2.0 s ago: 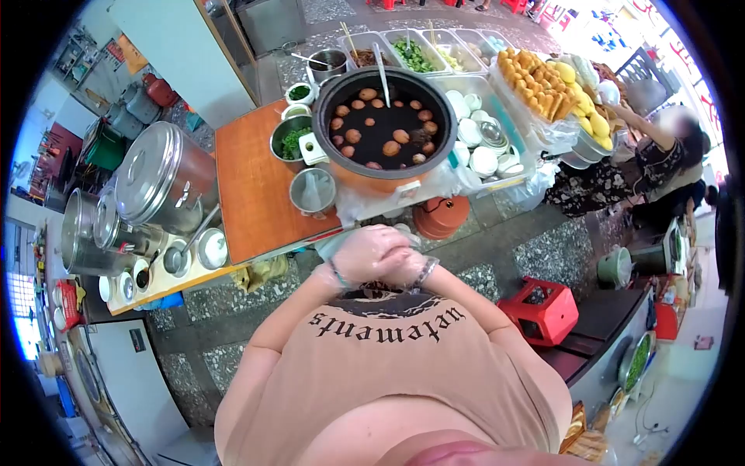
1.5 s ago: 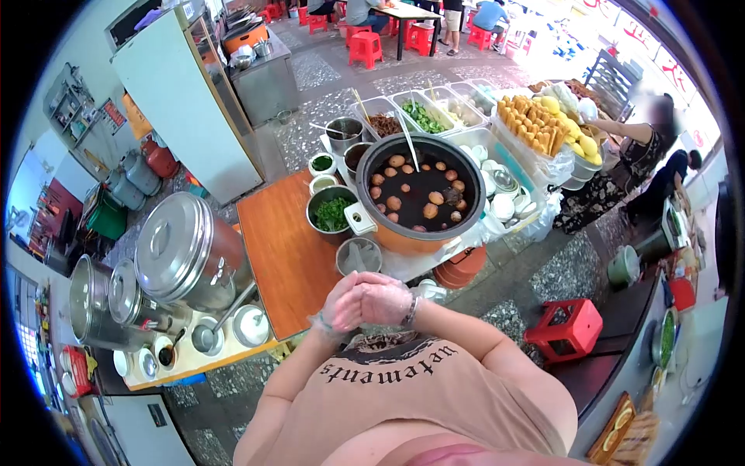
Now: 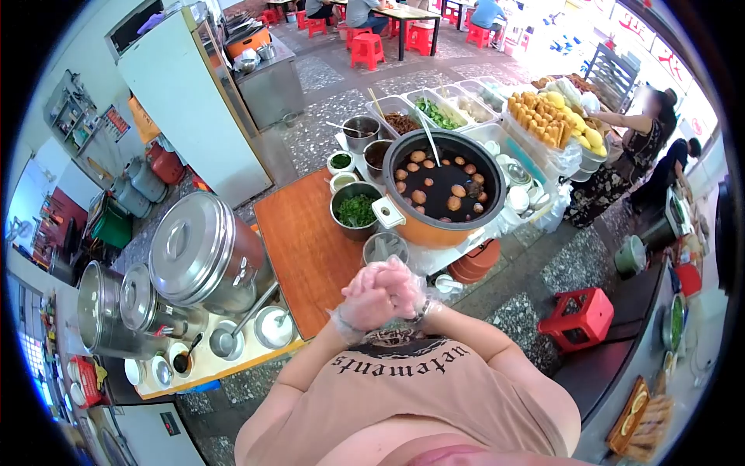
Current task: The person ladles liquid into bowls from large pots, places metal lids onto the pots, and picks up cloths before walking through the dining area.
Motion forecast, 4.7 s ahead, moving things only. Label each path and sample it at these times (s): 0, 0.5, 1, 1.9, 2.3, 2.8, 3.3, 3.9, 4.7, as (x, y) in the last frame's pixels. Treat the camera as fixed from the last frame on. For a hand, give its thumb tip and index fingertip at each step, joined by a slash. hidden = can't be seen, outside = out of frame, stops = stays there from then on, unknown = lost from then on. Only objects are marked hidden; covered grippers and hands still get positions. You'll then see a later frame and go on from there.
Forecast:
left hand: (351, 278)/(364, 284) (353, 262)/(376, 242) (310, 248)/(338, 224) (335, 239)/(360, 237) (338, 239)/(361, 240) stops
right hand: (415, 289)/(395, 282) (400, 260)/(368, 256) (355, 313)/(318, 304) (342, 319)/(321, 312) stops

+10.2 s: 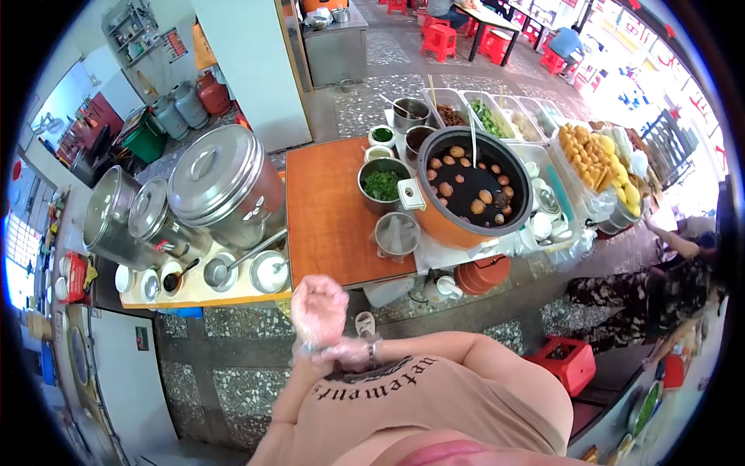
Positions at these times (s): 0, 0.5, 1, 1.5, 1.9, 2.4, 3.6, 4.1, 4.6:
yellow and black cloths: (92, 274) (92, 274) (92, 274) (92, 274) (92, 274) (92, 274) (96, 276) (104, 264) (162, 159)
left hand: (300, 284)/(316, 285) (213, 366)/(222, 365) (117, 398)/(120, 392) (107, 342)/(109, 337) (114, 307)/(101, 294) (77, 340)/(66, 337) (63, 303)/(59, 300) (67, 261)/(66, 258) (79, 198)/(80, 193)
right hand: (313, 360)/(299, 353) (250, 419)/(237, 410) (152, 434)/(151, 432) (123, 383)/(120, 373) (113, 344)/(116, 345) (91, 370)/(93, 370) (83, 280)/(85, 273) (91, 250)/(93, 248) (143, 170)/(148, 168)

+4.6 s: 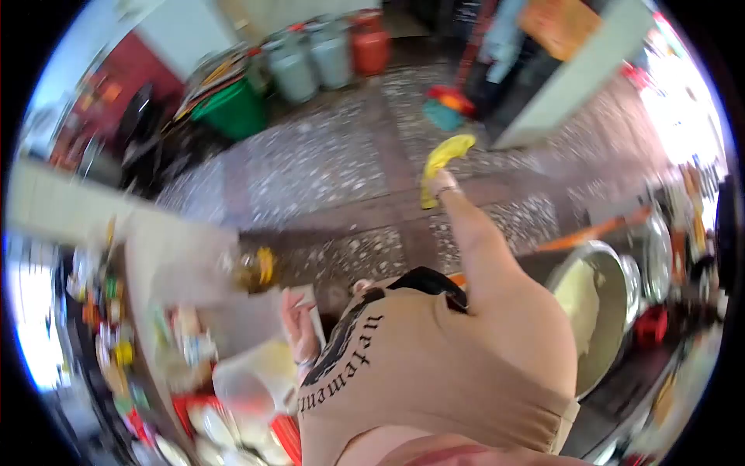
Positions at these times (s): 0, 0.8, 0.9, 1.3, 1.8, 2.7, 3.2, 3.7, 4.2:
yellow and black cloths: (443, 161) (533, 186) (541, 183) (588, 207) (634, 155) (617, 56) (579, 13) outside outside
left hand: (306, 311)/(288, 292) (541, 111)/(545, 106) (558, 113)/(561, 110) (619, 124)/(623, 126) (644, 127)/(643, 127) (619, 52)/(618, 53) (580, 9)/(579, 10) outside outside
right hand: (427, 184)/(430, 180) (542, 190)/(541, 198) (553, 188)/(552, 197) (603, 202)/(597, 209) (638, 148)/(638, 151) (622, 55)/(618, 55) (584, 11)/(584, 15) outside outside

